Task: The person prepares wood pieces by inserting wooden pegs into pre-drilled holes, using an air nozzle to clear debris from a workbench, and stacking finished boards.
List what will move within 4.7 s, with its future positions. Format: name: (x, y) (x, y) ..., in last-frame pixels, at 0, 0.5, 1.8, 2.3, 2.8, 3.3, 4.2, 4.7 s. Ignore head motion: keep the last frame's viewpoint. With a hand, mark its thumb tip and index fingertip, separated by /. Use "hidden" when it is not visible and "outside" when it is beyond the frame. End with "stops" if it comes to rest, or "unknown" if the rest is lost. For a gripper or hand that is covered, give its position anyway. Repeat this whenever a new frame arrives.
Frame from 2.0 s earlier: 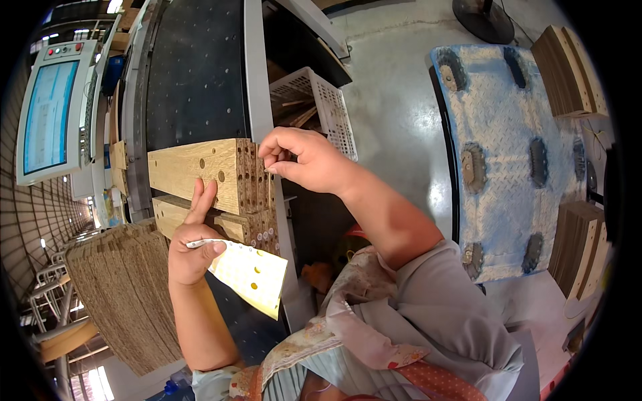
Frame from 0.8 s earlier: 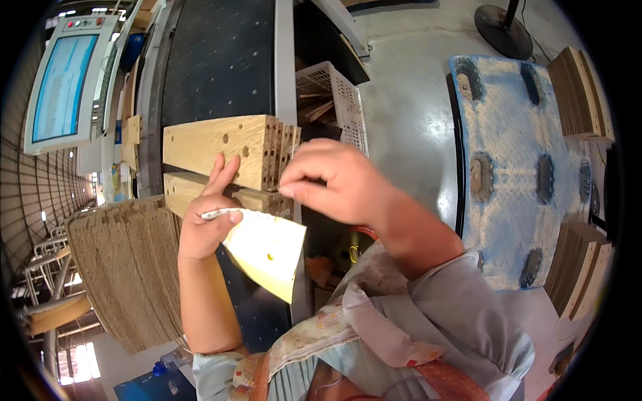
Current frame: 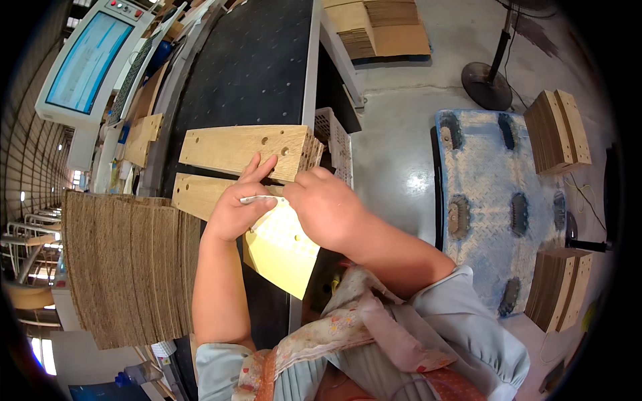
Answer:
left hand: (276, 205)/(272, 205) (269, 206)/(264, 208) (263, 210)/(256, 214) (264, 210)/(258, 214) (263, 209)/(258, 213) (267, 208)/(266, 210) (264, 210)/(259, 212) (263, 211)/(256, 214)
right hand: (302, 208)/(294, 200) (290, 219)/(286, 212) (302, 157)/(305, 153) (305, 163)/(308, 156) (302, 162)/(319, 144) (285, 205)/(283, 199) (296, 179)/(295, 175) (298, 153)/(300, 153)

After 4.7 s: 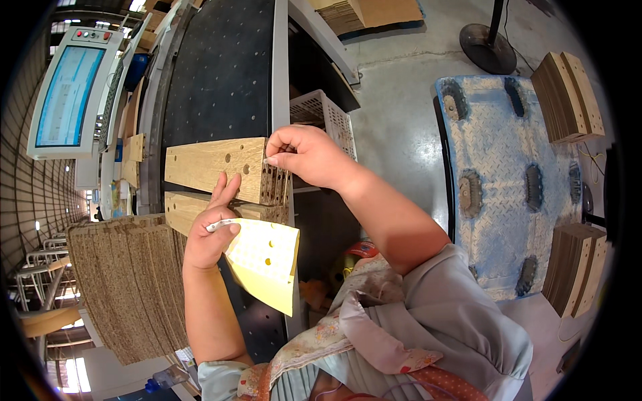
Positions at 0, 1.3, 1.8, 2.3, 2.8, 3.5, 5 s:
sheet of dot stickers with yellow backing: (264, 261) (263, 260) (268, 256) (264, 303) (227, 373) (198, 367) (183, 325)
left hand: (241, 227)/(237, 230) (241, 227)/(237, 229) (243, 219)/(240, 222) (238, 286)/(245, 283) (236, 383)/(229, 380) (222, 376)/(213, 376) (180, 341)/(180, 339)
right hand: (271, 159)/(273, 159) (272, 160)/(283, 132) (294, 127)/(300, 128) (326, 233)/(319, 226) (226, 359)/(215, 346) (211, 362)/(200, 357) (187, 321)/(181, 316)

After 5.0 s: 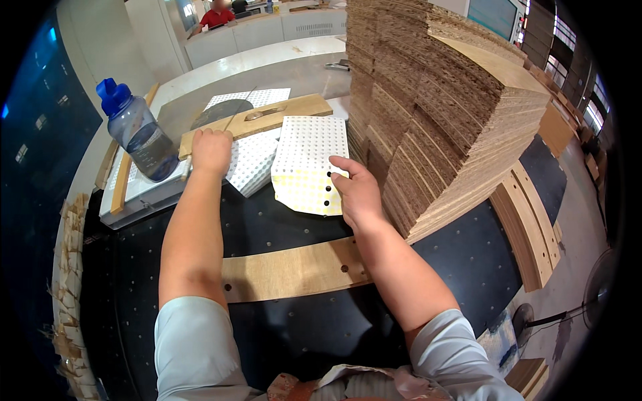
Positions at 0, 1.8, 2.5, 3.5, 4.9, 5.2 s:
sheet of dot stickers with yellow backing: (309, 163) (315, 195) (322, 197) (316, 184) (316, 144) (314, 146)
left hand: (224, 144)/(225, 143) (198, 163)/(194, 152) (141, 184)/(138, 188) (199, 150)/(200, 150) (216, 180)/(215, 182) (213, 213)/(211, 199)
right hand: (332, 174)/(330, 160) (342, 207)/(338, 189) (351, 210)/(350, 190) (345, 211)/(338, 194) (339, 139)/(337, 126) (309, 182)/(300, 169)

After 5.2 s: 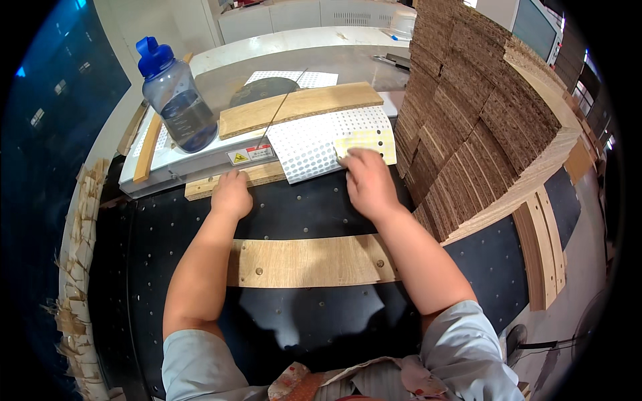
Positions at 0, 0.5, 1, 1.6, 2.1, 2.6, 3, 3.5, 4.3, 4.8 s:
small stack of drilled wooden boards: (314, 262) (315, 255) (310, 254) (307, 260) (291, 347) (307, 352) (315, 352) stops
small stack of drilled wooden boards: (253, 177) (252, 176) (249, 183) (246, 189) (237, 261) (294, 287) (305, 292) stops
plain light wooden board: hidden hidden hidden hidden hidden (553, 104) (503, 77) (520, 93) (337, 348) (314, 361)
plain light wooden board: hidden hidden hidden hidden hidden hidden hidden (521, 114) (339, 350) (320, 361)
left hand: (245, 191)/(245, 176) (213, 182)/(205, 170) (215, 204)/(198, 196) (214, 234)/(205, 195) (186, 321)/(178, 279) (236, 334)/(234, 294) (388, 234)/(359, 153) (459, 64)/(435, 58) (238, 364)/(223, 338) (232, 366)/(210, 347)
right hand: (354, 172)/(347, 157) (373, 235)/(373, 215) (372, 241)/(378, 221) (370, 286)/(367, 237) (366, 347)/(338, 316) (399, 336)/(391, 309) (564, 118)/(571, 118) (568, 121)/(563, 125) (450, 318)/(461, 296) (437, 323)/(457, 294)

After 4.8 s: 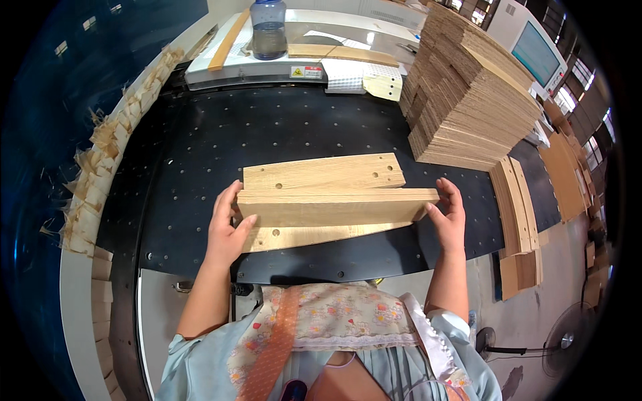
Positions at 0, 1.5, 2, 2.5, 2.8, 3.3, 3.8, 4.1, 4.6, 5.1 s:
plain light wooden board: (338, 191) (355, 202) (528, 233) (433, 270) hidden hidden hidden hidden hidden hidden
plain light wooden board: (337, 211) (379, 225) (356, 202) (359, 183) (378, 182) (361, 188) (369, 179) (360, 187) (281, 219) (303, 211)
plain light wooden board: hidden hidden hidden hidden hidden (516, 84) (504, 81) (502, 82) (374, 175) (315, 175)
left hand: (253, 215)/(243, 186) (271, 217)/(266, 183) (249, 208)/(245, 199) (270, 159)/(251, 167) (282, 175)/(269, 182) (263, 189)/(246, 198) (272, 190)/(258, 193) (272, 192)/(264, 193) (258, 174)/(270, 188) (266, 170)/(277, 186)
right hand: (428, 206)/(441, 181) (397, 227)/(395, 221) (492, 287)/(494, 287) (417, 283)/(413, 288) (458, 267)/(457, 269) (479, 213)/(477, 197) (461, 84)/(479, 73) (474, 87)/(473, 75) (337, 231)/(319, 209) (326, 182)/(318, 171)

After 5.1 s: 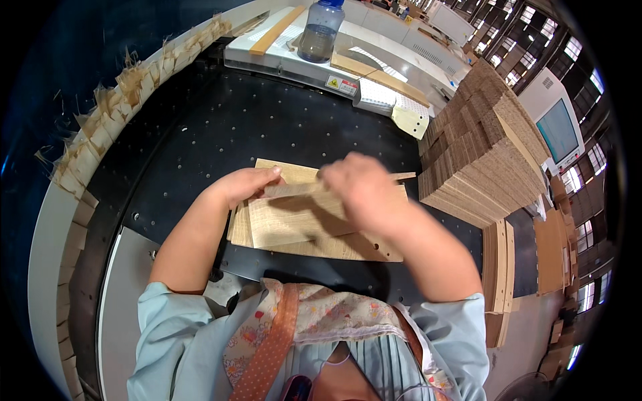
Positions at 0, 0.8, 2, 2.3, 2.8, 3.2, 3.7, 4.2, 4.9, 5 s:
plain light wooden board: (311, 219) (311, 219) (351, 228) (344, 231) (333, 202) (278, 124) (269, 102) (253, 72) stops
plain light wooden board: (331, 186) (333, 174) (346, 217) (341, 220) (332, 179) (275, 145) (266, 121) (251, 82) stops
left hand: (280, 166)/(284, 185) (278, 158)/(283, 183) (262, 230)/(271, 194) (260, 236)/(250, 201) (244, 205)/(239, 190) (220, 123)/(210, 121) (278, 132)/(281, 119) (261, 84)/(247, 81) (261, 80)/(254, 84) (261, 77)/(256, 81)
right hand: (339, 196)/(335, 184) (328, 156)/(314, 148) (425, 204)/(421, 190) (436, 213)/(418, 201) (407, 213)/(412, 193) (338, 147)/(343, 153) (367, 165)/(378, 155) (444, 302)/(448, 299) (431, 304)/(434, 302) (429, 303)/(431, 300)

